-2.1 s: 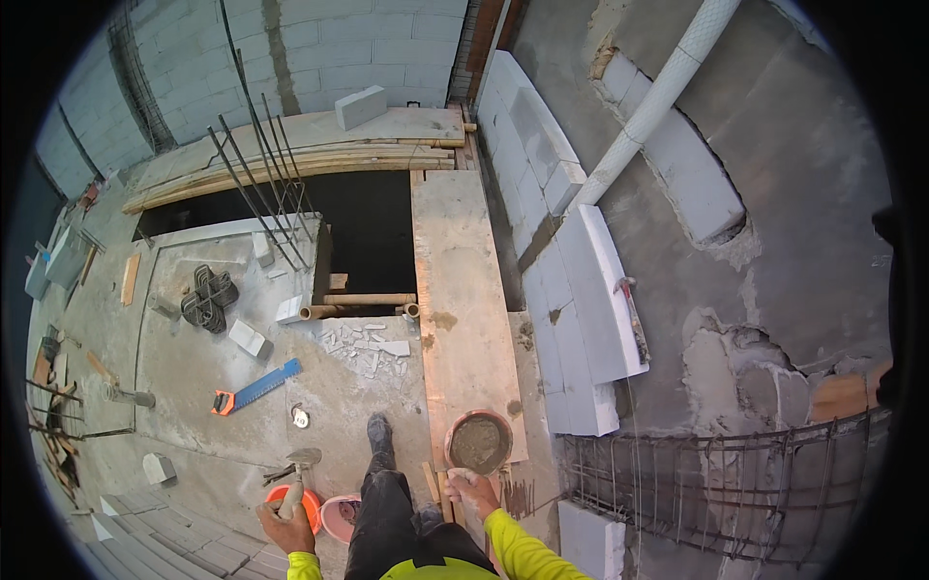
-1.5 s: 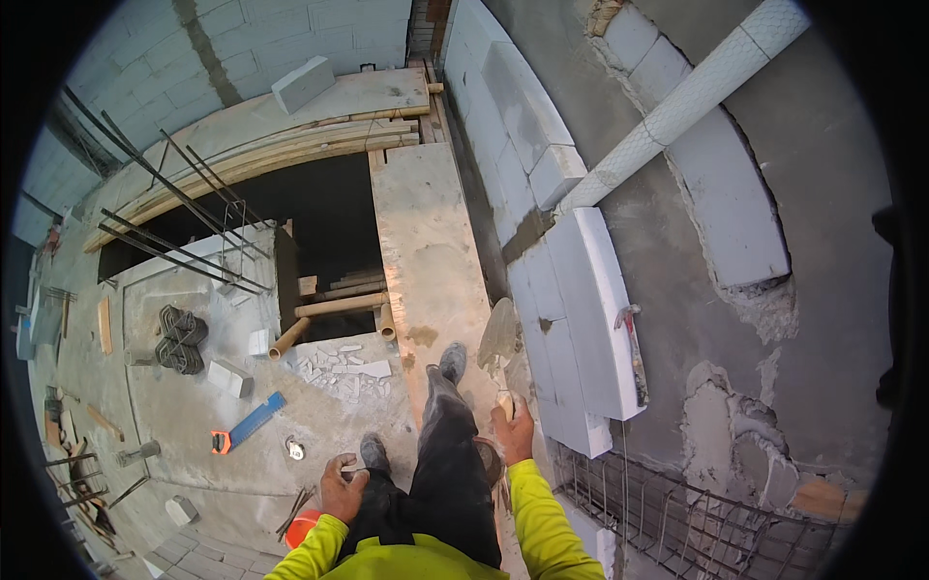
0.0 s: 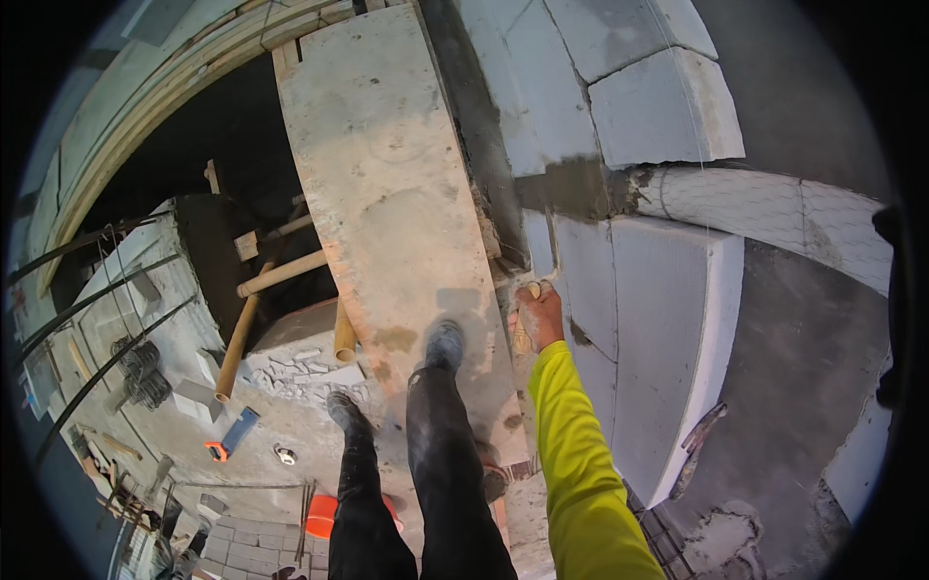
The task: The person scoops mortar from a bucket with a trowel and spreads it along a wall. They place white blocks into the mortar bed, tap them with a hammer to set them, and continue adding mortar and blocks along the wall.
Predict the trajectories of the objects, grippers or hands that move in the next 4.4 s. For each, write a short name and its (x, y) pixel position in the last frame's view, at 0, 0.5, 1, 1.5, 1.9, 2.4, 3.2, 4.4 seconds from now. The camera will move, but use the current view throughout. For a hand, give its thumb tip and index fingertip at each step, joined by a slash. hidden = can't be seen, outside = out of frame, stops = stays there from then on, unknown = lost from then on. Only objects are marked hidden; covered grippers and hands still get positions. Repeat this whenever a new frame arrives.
steel trowel with wooden handle: (536, 264) (555, 474) (468, 524) (476, 521) (466, 519) (522, 495) (551, 449) (410, 300)
orange mortar bucket with wire handle: (493, 481) (493, 481) (493, 481) (493, 481) (493, 481) (480, 475) (520, 436) (448, 317)
left hand: (301, 578)/(290, 570) (264, 545)/(258, 533) (197, 517)/(191, 503) (232, 505)/(226, 491) (210, 513)/(201, 504) (234, 468)/(229, 445) outside outside/(701, 11)
right hand: (521, 288)/(528, 292) (523, 503)/(528, 505) (455, 518)/(449, 515) (463, 514)/(451, 506) (453, 509)/(443, 501) (492, 498)/(489, 491) (510, 493)/(511, 483) (386, 291)/(379, 295)

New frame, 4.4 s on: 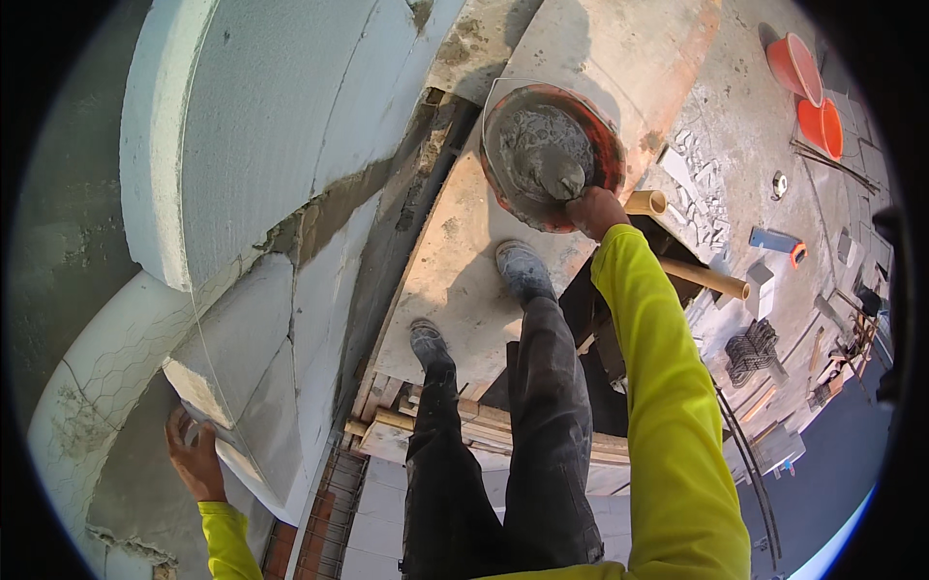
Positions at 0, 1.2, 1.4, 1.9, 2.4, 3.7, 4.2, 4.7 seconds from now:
steel trowel with wooden handle: (563, 181) (339, 373) (329, 356) (286, 376) (329, 309) (289, 350) (408, 335) (569, 163)
left hand: (204, 428)/(182, 405) (200, 398)/(175, 352) (200, 397)/(175, 353) (202, 398)/(177, 354) (206, 403)/(180, 356) (207, 406)/(180, 361) (210, 410)/(182, 361) (204, 425)/(176, 373)
right hand: (573, 216)/(581, 213) (307, 418)/(312, 412) (310, 395)/(314, 397) (299, 434)/(296, 426) (329, 376)/(340, 364) (298, 387)/(293, 390) (392, 388)/(407, 376) (563, 196)/(571, 197)

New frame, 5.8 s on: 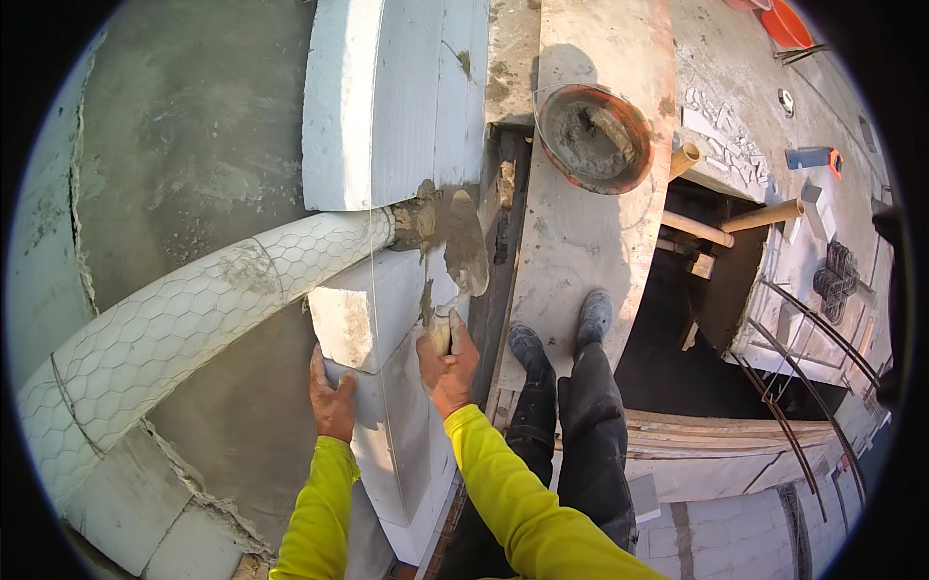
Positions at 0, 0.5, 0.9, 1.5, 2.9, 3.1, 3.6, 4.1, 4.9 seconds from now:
steel trowel with wooden handle: (462, 261) (446, 252) (449, 247) (434, 286) (602, 165) (638, 135) (609, 134) (609, 170) (562, 265)
left hand: (350, 378)/(323, 343) (350, 378)/(322, 341) (347, 386)/(319, 347) (345, 385)/(317, 350) (354, 382)/(323, 348) (385, 429)/(360, 405) (551, 155)/(535, 140) (550, 217)/(536, 200) (482, 411)/(476, 393)
right hand: (433, 332)/(451, 310) (462, 300)/(465, 290) (463, 270)/(465, 276) (450, 305)/(448, 318) (592, 238)/(608, 222) (647, 172)/(652, 162) (622, 166)/(626, 157) (626, 227)/(626, 224) (544, 327)/(554, 312)

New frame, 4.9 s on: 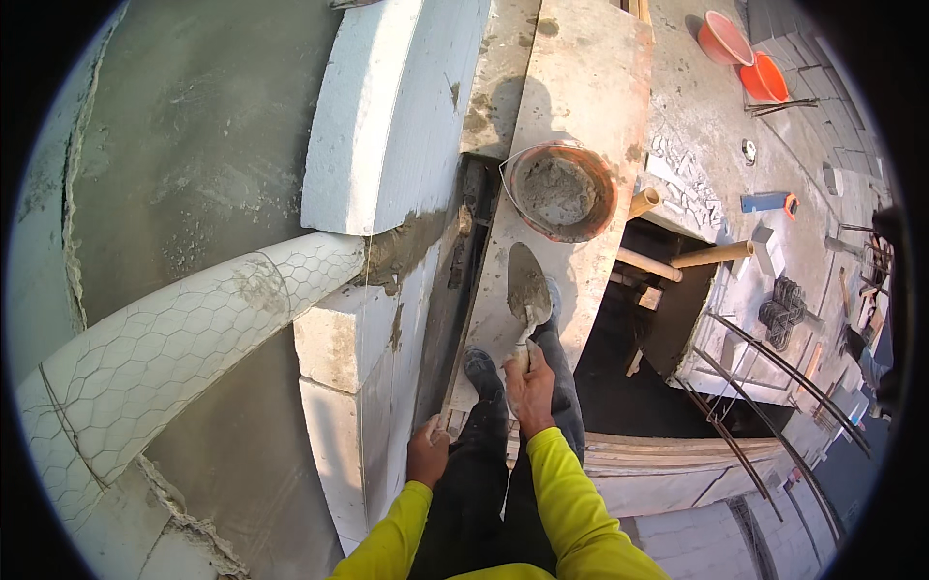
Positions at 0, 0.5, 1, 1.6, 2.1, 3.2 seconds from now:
steel trowel with wooden handle: (528, 297) (573, 177) (562, 214) (472, 276) (432, 245) (428, 286)
left hand: (444, 430)/(437, 413) (515, 207)/(501, 195) (513, 252)/(500, 234) (412, 488)/(401, 464) (432, 500)/(422, 478) (419, 501)/(409, 482)
right hand: (509, 353)/(518, 340) (588, 203)/(591, 201) (582, 257)/(581, 255) (432, 352)/(455, 334) (420, 301)/(419, 300) (440, 309)/(436, 319)

